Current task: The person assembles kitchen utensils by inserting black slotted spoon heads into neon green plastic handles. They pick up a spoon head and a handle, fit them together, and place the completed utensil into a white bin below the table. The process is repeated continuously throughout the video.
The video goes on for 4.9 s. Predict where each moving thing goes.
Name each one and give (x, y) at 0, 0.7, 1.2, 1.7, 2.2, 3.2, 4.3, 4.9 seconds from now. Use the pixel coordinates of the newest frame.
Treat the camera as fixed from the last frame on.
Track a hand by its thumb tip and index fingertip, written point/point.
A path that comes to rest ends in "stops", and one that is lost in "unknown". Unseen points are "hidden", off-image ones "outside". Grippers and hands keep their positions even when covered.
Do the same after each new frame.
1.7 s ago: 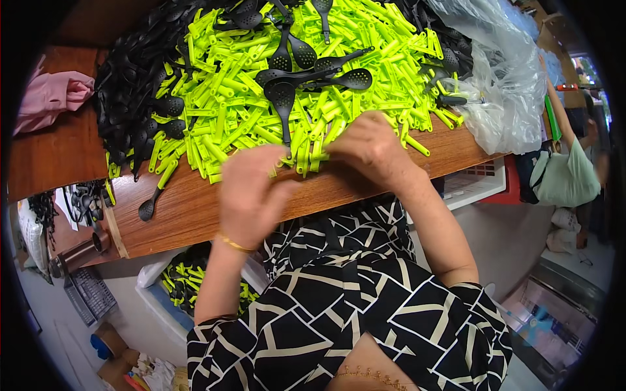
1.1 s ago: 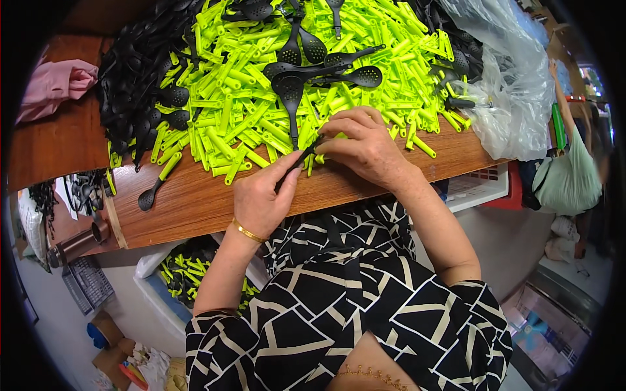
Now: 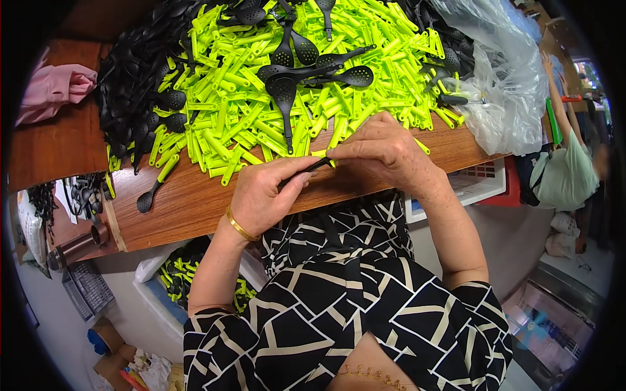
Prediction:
black slotted spoon head: (295, 175) hidden hidden (294, 198) (294, 188) (322, 172) (329, 155) (324, 153)
neon green handle half: (329, 158) (324, 168) (318, 184) (312, 158) (302, 152) (343, 141) (343, 128) (341, 121)
left hand: (302, 177)/(316, 159) (324, 179)/(319, 164) (317, 194)/(313, 180) (298, 191)/(301, 178) (297, 178)/(297, 166) (329, 172)/(327, 163) (335, 152)/(336, 139) (334, 152)/(329, 135)
right hand: (352, 161)/(333, 152) (333, 170)/(332, 161) (332, 187)/(324, 175) (329, 157)/(322, 136) (378, 128)/(368, 120) (385, 109)/(382, 98) (360, 140)/(355, 120) (400, 110)/(398, 99)

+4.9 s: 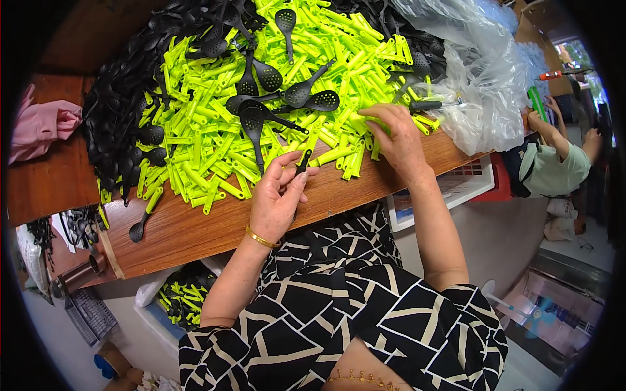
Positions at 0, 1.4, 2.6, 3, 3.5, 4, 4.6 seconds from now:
black slotted spoon head: (297, 176) (304, 161) (304, 148) (309, 164) (296, 179) (193, 208) (127, 229)
neon green handle half: (311, 143) (317, 139) (312, 123) hidden hidden hidden hidden
neon green handle half: hidden hidden (417, 70) (326, 146) (319, 161) (308, 173) (221, 183)
left hand: (306, 174)/(301, 158) (309, 165)/(306, 151) (303, 159)/(302, 143) (319, 168)/(319, 145) (316, 171)/(316, 157) (304, 187)/(305, 178) (153, 207)/(144, 190)
right hand: (370, 124)/(368, 114) (363, 105)/(360, 91) (415, 83)/(418, 73) (336, 148)/(336, 137) (332, 159)/(333, 149) (325, 182)/(312, 166) (334, 112)/(330, 95)

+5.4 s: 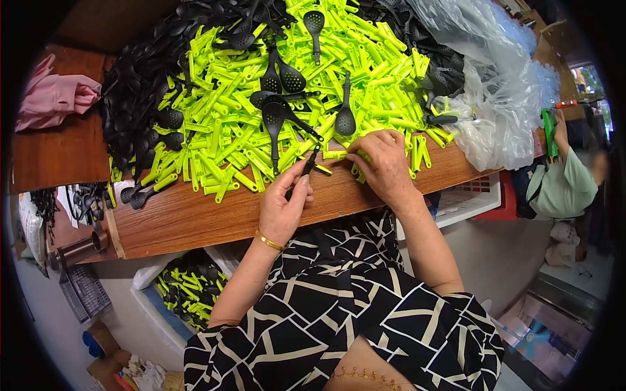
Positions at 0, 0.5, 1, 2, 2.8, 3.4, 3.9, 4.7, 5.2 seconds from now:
black slotted spoon head: (303, 174) (310, 175) (319, 190) (306, 203) (287, 224) (274, 240) (277, 207) (299, 190) (276, 234)
neon green handle half: hidden (332, 166) (331, 183) (317, 186) (279, 221) (273, 212) (278, 174) (304, 166) (285, 187)
neon green handle half: hidden hidden hidden hidden hidden hidden hidden (314, 168) (300, 203)
left hand: (306, 179)/(307, 162) (313, 180)/(318, 160) (316, 200)/(325, 180) (305, 206)/(308, 196) (284, 242)/(288, 237) (275, 237)/(278, 225) (278, 203)/(282, 195) (302, 199)/(300, 181) (283, 228)/(275, 217)
right hand: (354, 156)/(356, 152) (348, 167)/(345, 158) (348, 184)/(339, 176) (327, 185)/(322, 172) (279, 237)/(272, 224) (325, 115)/(322, 102) (371, 79)/(372, 65) (315, 173)/(318, 141) (319, 186)/(309, 168)

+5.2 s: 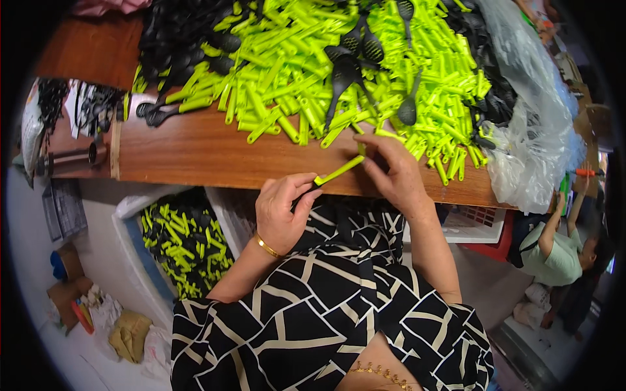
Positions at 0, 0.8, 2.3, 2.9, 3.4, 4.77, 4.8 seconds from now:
black slotted spoon head: (303, 194) (282, 214) (313, 229) hidden hidden (163, 140) (163, 140)
neon green handle half: (327, 149) (288, 170) hidden hidden hidden hidden hidden
neon green handle half: (339, 170) (326, 179) (324, 180) (309, 170) (294, 188) (193, 115) (193, 115)
left hand: (312, 190)/(309, 176) (287, 201)/(295, 198) (320, 202)/(322, 187) (307, 185)/(307, 180) (292, 202)/(292, 196) (320, 155)/(325, 142) (322, 154)/(328, 141)
right hand: (363, 159)/(361, 138) (326, 174)/(322, 161) (329, 168)/(322, 154) (318, 164)/(314, 147) (296, 197)/(297, 187) (364, 142)/(365, 136) (368, 142)/(368, 135)

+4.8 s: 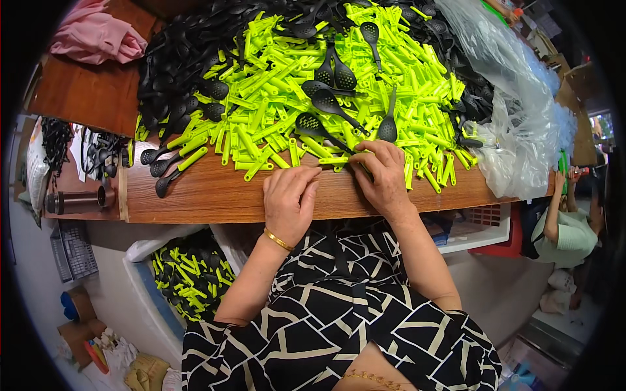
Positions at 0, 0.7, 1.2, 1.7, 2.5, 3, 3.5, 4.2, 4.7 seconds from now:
black slotted spoon head: hidden (306, 146) (343, 174) (343, 183) (323, 205) (324, 205) (299, 243) (292, 233) (286, 225)
neon green handle half: (335, 160) (385, 161) (372, 174) (366, 185) (343, 195) (344, 197) (322, 200) (297, 204) (291, 191)
left hand: (315, 183)/(318, 170) (307, 146)/(306, 135) (333, 182)/(338, 170) (335, 189)/(339, 176) (330, 205)/(333, 194) (328, 203)/(333, 194) (298, 240)/(307, 238) (298, 223)/(302, 220) (290, 225)/(288, 207)
right hand: (356, 166)/(355, 159) (370, 165)/(377, 155) (362, 181)/(367, 169) (358, 191)/(363, 183) (351, 199)/(346, 185) (349, 201)/(345, 186) (314, 236)/(305, 231) (301, 223)/(285, 213) (310, 158)/(297, 157)

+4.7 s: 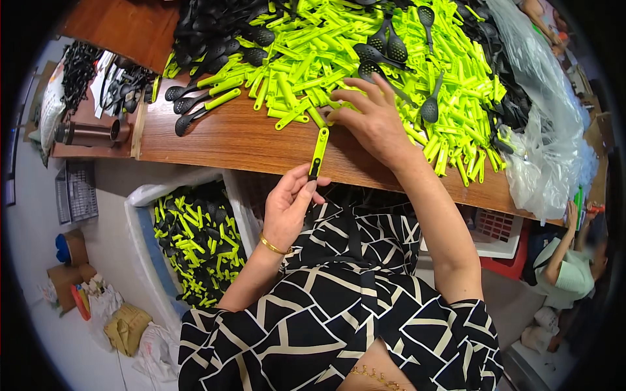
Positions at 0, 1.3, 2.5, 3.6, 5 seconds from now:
black slotted spoon head: (311, 181) hidden (210, 111) stops
black slotted spoon head: (375, 74) (375, 74) (359, 160) (368, 171) (363, 186)
neon green handle half: (320, 150) (345, 176) hidden hidden hidden
neon green handle half: hidden (345, 180) (247, 99) stops
neon green handle half: hidden hidden (390, 117) (398, 149) (393, 167)
left hand: (312, 184)/(313, 166) (324, 190)/(326, 178) (360, 165)/(367, 151) (368, 179)/(379, 167) (366, 193)/(375, 187)
right hand: (346, 119)/(333, 116) (339, 188)/(343, 173) (390, 120)/(394, 108) (387, 159)/(395, 142) (379, 179)/(384, 165)

